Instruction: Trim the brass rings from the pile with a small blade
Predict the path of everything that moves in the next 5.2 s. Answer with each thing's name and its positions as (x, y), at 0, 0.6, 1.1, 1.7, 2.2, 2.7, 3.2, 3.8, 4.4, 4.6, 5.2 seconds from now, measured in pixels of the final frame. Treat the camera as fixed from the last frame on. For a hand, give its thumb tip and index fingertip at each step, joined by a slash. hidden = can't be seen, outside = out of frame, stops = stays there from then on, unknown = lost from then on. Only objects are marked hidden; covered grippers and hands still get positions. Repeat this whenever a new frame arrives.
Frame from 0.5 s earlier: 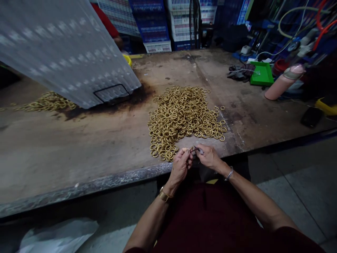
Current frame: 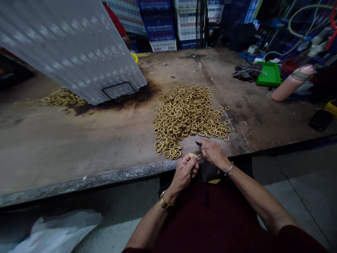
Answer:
small trimming blade: (200, 145) (180, 146) (186, 144) (203, 144) (203, 144) (201, 145) (198, 152) (198, 143) (185, 138) (199, 139) (207, 141)
brass ring: (198, 156) (165, 169) hidden hidden hidden hidden hidden hidden hidden hidden hidden
brass ring: hidden hidden hidden (194, 151) (195, 151) (194, 151) (193, 151) (195, 154) (184, 165) hidden hidden
brass ring: hidden hidden hidden hidden hidden hidden hidden hidden hidden (191, 141) (198, 144)
left hand: (195, 156)/(197, 161) (167, 158)/(167, 161) (173, 153)/(177, 158) (191, 150)/(191, 148) (194, 151)/(194, 152) (195, 150)/(194, 155) (192, 150)/(192, 154) (193, 155)/(194, 158) (186, 155)/(188, 155) (186, 153)/(185, 157) (196, 144)/(195, 144)
right hand: (203, 149)/(200, 146) (179, 149)/(178, 144) (192, 147)/(188, 144) (196, 150)/(197, 151) (196, 147)/(197, 150) (195, 148)/(196, 150) (199, 154)/(196, 155) (200, 146)/(198, 144) (190, 140)/(188, 138) (194, 141)/(194, 142) (201, 144)/(202, 146)

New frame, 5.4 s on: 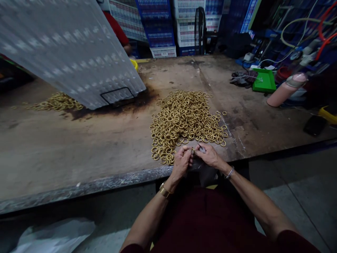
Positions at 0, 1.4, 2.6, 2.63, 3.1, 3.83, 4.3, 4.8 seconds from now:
left hand: (193, 149)/(191, 149) (193, 154)/(192, 156) (189, 153)/(189, 156) (189, 153)/(189, 156) (189, 154)/(186, 157) (190, 153)/(189, 154) (192, 153)/(191, 152) (193, 153)/(192, 156)

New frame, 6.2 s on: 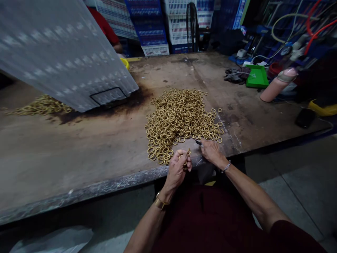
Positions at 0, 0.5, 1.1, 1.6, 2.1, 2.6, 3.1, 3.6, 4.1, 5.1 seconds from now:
small trimming blade: (199, 143) (221, 139) (205, 143) (198, 146) (199, 145) (199, 146) (198, 152) (199, 147) (205, 143) (199, 148)
brass ring: hidden hidden (202, 145) (190, 150) (191, 150) (191, 152) (191, 152) (190, 156) (185, 163) hidden
left hand: (187, 153)/(185, 154) (187, 153)/(187, 152) (189, 151)/(188, 152) (191, 150)/(190, 153) (191, 152)/(192, 152) (192, 153)/(192, 155) (191, 153)/(190, 155) (191, 156)/(190, 157) (187, 154)/(186, 157) (192, 154)/(192, 156)
right hand: (202, 147)/(200, 145) (219, 141)/(220, 137) (202, 144)/(200, 143) (192, 146)/(193, 148) (192, 147)/(195, 149) (193, 149)/(194, 151) (196, 154)/(194, 155) (203, 153)/(199, 149) (204, 145)/(205, 141) (192, 151)/(195, 153)

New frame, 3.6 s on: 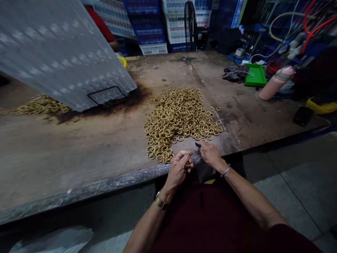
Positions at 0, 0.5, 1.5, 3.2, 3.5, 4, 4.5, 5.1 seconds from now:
small trimming blade: (199, 145) (204, 141) (198, 146) (200, 140) (200, 143) (200, 146) (198, 146) (198, 143)
brass ring: (190, 153) (184, 160) hidden hidden hidden hidden hidden hidden
right hand: (202, 150)/(198, 147) (203, 143)/(204, 139) (191, 149)/(194, 150) (200, 142)/(198, 140) (195, 150)/(197, 151) (193, 150)/(194, 152) (192, 149)/(195, 152) (192, 146)/(193, 149)

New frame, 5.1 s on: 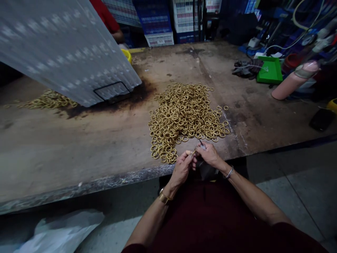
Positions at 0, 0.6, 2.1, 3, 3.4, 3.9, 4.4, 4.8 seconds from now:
small trimming blade: (202, 145) (197, 153) (200, 141) (200, 144) (196, 153) (195, 153) (189, 146) (180, 138)
brass ring: hidden hidden (192, 146) (193, 152) (191, 152) (190, 152) (184, 158) (175, 168)
left hand: (194, 154)/(194, 157) (193, 153)/(193, 158) (192, 147)/(191, 146) (192, 153)/(191, 154) (190, 153)/(188, 153) (189, 154)/(188, 155) (184, 158)/(183, 160) (174, 157)/(179, 158)
right hand: (197, 148)/(197, 151) (199, 156)/(195, 156) (193, 147)/(196, 148) (193, 147)/(194, 149) (196, 154)/(194, 156) (197, 155)/(193, 155) (190, 149)/(186, 145) (181, 141)/(181, 138)

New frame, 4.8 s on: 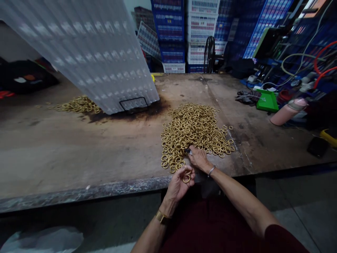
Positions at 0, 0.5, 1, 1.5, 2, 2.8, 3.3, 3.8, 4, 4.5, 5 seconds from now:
small trimming blade: (189, 151) (205, 157) (204, 159) (203, 166) (201, 163) (195, 154) (208, 158) (206, 158) (204, 159) (199, 167) (197, 156)
brass ring: hidden (197, 162) (198, 165) (198, 166) (199, 168) (189, 177) hidden hidden hidden hidden hidden
left hand: (187, 167)/(190, 169) (195, 163)/(193, 162) (199, 165)/(198, 169) (198, 165)/(198, 170) (199, 168)/(198, 173) (191, 166)/(190, 171) (200, 163)/(199, 165) (199, 165)/(198, 168) (198, 165)/(198, 170) (197, 164)/(196, 169) (197, 167)/(196, 173)
right hand: (189, 154)/(189, 152) (199, 160)/(201, 160) (198, 162)/(201, 164) (202, 168)/(201, 170) (204, 167)/(200, 165) (198, 157)/(196, 156) (201, 164)/(204, 165) (199, 162)/(201, 164) (198, 163)/(200, 165) (200, 169)/(198, 171) (199, 159)/(196, 157)

